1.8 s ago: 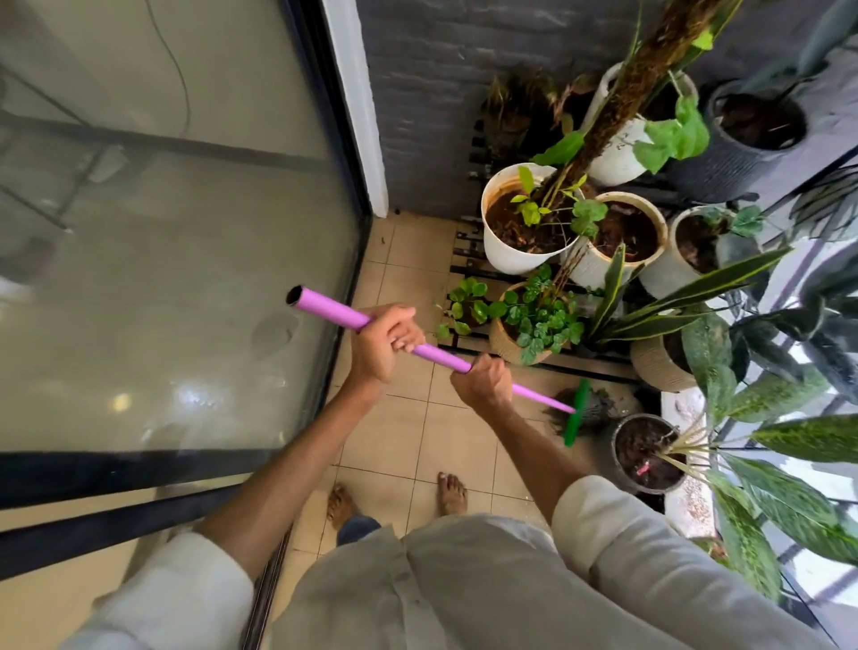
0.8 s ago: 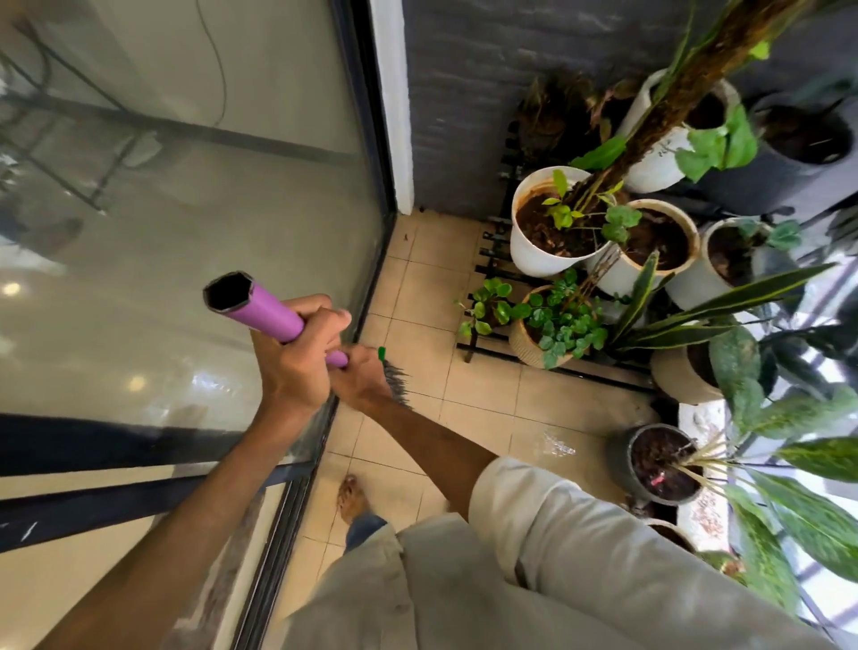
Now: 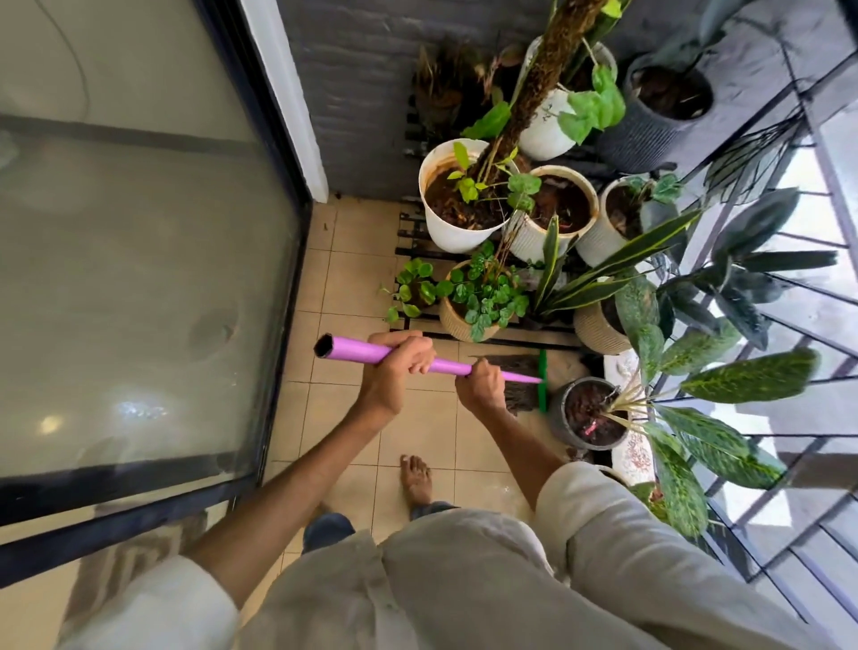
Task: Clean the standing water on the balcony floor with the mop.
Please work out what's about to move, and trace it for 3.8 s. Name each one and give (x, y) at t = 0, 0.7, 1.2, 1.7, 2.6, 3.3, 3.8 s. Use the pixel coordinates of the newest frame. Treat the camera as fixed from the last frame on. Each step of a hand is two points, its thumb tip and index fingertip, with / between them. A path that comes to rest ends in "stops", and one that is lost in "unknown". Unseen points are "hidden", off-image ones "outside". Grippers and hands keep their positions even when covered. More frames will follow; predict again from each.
mop with pink handle and green head: (456, 369) (183, 414) (207, 404) (450, 450) (153, 499) (126, 550) (414, 572)
left hand: (430, 340)/(416, 368) (92, 386)/(59, 438) (128, 395)/(97, 423) (440, 459)/(422, 485) (45, 510)/outside (5, 624)/outside (379, 614)/(356, 646)
right hand: (468, 376)/(476, 376) (230, 395)/(218, 421) (250, 397)/(259, 402) (457, 443)/(464, 440) (203, 463)/(221, 462) (199, 503)/(210, 504) (427, 541)/(431, 533)

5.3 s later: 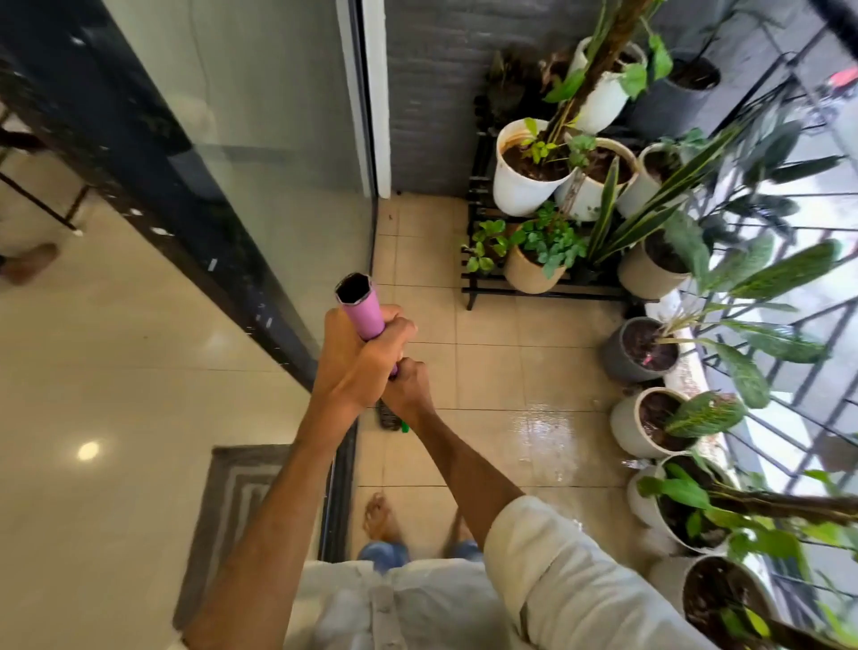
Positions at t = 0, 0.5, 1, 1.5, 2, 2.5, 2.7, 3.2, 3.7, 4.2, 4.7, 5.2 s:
mop with pink handle and green head: (389, 369) (564, 425) (606, 473) (390, 440) (361, 463) (590, 556) (682, 610) (769, 605) (652, 287) (653, 155) (723, 191) (691, 339)
left hand: (417, 324)/(407, 351) (574, 396)/(561, 422) (623, 442)/(591, 466) (385, 410)/(361, 446) (386, 455)/(368, 490) (658, 589)/(635, 599) (752, 636)/outside outside/(828, 579) (806, 134)/(735, 141) outside outside unknown
right hand: (390, 380)/(391, 386) (548, 434)/(551, 430) (588, 480)/(588, 482) (394, 438)/(395, 440) (358, 459)/(360, 462) (561, 539)/(559, 535) (643, 590)/(645, 587) (709, 565)/(709, 588) (609, 326)/(617, 337) (601, 202)/(609, 219) (663, 224)/(653, 237) (690, 347)/(685, 352)

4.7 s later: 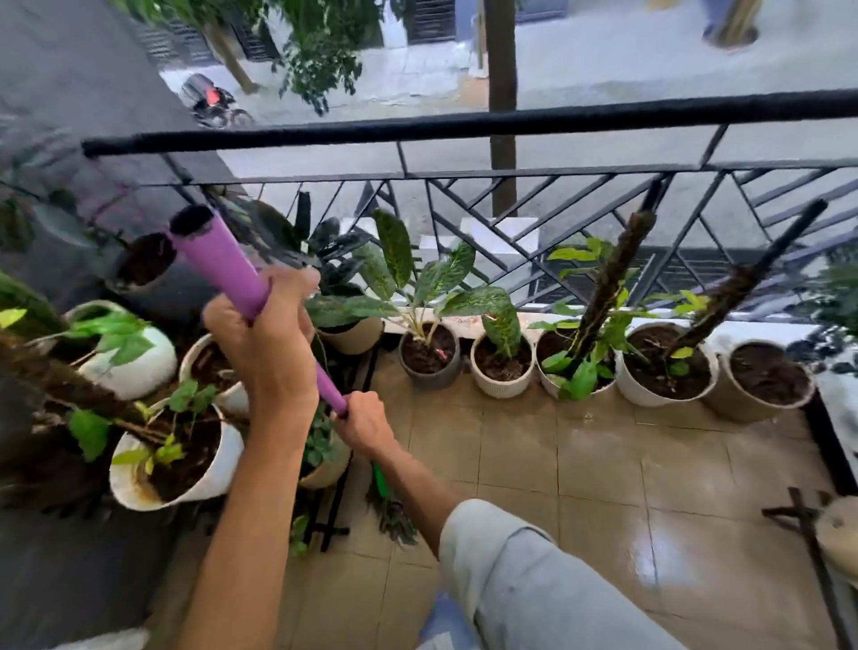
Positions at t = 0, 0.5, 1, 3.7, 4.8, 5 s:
mop with pink handle and green head: (335, 402) (461, 380) (659, 488) (312, 402) (751, 529) (730, 517)
right hand: (338, 411)/(348, 414) (470, 385)/(473, 387) (608, 513)/(629, 511) (342, 415)/(350, 420) (712, 549)/(717, 552) (685, 548)/(694, 549)

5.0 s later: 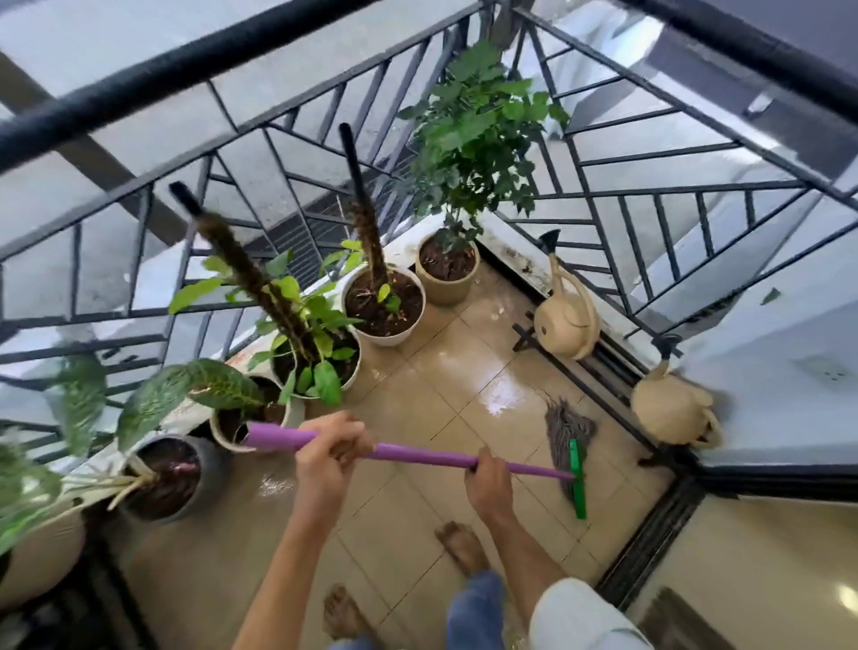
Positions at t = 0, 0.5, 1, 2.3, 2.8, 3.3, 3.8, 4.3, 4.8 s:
mop with pink handle and green head: (460, 461) (223, 562) (76, 563) (583, 440) (499, 343) (589, 465) (585, 498) (327, 502) outside
left hand: (365, 433)/(348, 461) outside outside (577, 387)/(583, 418) (550, 333)/(490, 360) (601, 432)/(578, 454) (612, 476)/(581, 499) outside outside
right hand: (466, 484)/(472, 477) (297, 516)/(304, 515) (192, 501)/(204, 498) (545, 436)/(547, 435) (472, 350)/(470, 353) (561, 469)/(562, 469) (554, 484)/(551, 485) (353, 460)/(356, 459) (390, 617)/(392, 608)

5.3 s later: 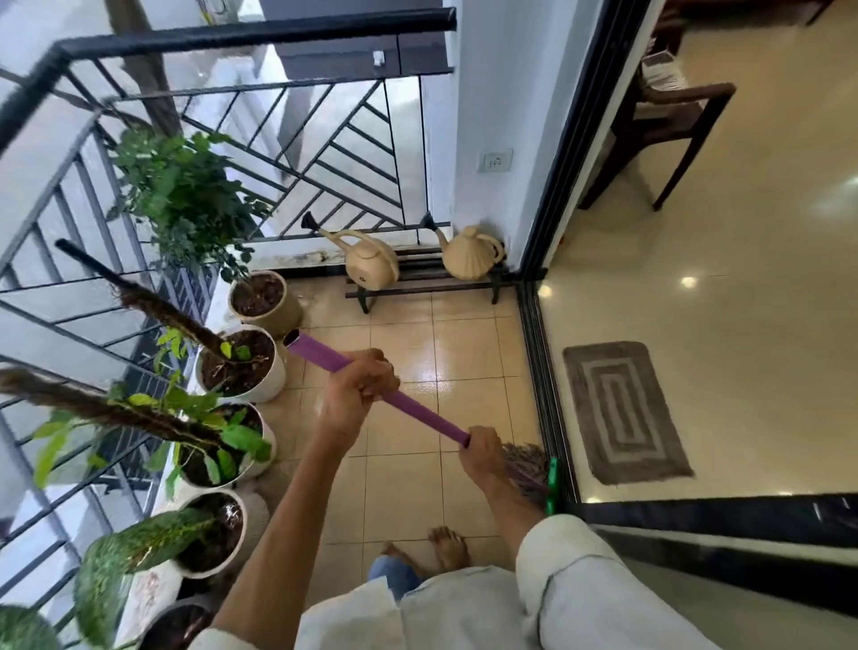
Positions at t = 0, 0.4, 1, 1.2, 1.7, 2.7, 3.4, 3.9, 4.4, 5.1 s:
mop with pink handle and green head: (456, 434) (429, 345) (225, 338) (127, 376) (41, 435) (218, 222) (205, 279) (156, 362) (195, 295) (229, 218)
left hand: (389, 368)/(364, 382) (360, 297)/(339, 311) (100, 283)/(94, 318) outside outside (163, 186)/(173, 202) (121, 237)/(146, 251) (59, 252)/(62, 263) (118, 224)/(128, 240) (174, 185)/(187, 198)
right hand: (460, 443)/(462, 443) (436, 355)/(433, 357) (247, 371)/(268, 369) (170, 410)/(192, 415) (129, 452)/(143, 454) (254, 247)/(259, 250) (243, 315)/(249, 313) (212, 427)/(218, 410) (238, 335)/(246, 331) (261, 246)/(267, 247)

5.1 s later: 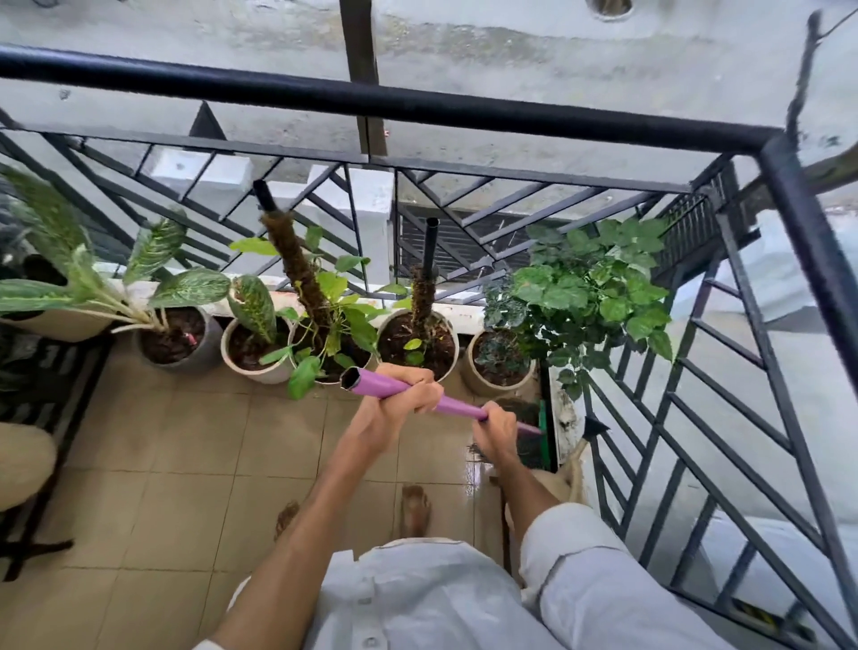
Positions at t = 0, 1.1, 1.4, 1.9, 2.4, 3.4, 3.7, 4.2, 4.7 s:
mop with pink handle and green head: (471, 411) (106, 452) outside outside (143, 500) (439, 434) (392, 429) (265, 451) (304, 438)
left hand: (437, 389)/(411, 412) outside outside outside outside (397, 417)/(369, 447) (314, 403)/(295, 435) (150, 391)/(101, 419) (222, 379)/(173, 402)
right hand: (478, 422)/(481, 426) (169, 448)/(183, 447) (2, 518)/(18, 516) outside (214, 484)/(225, 480) (449, 436)/(451, 437) (403, 434)/(411, 432) (293, 457)/(296, 456) (327, 438)/(329, 440)

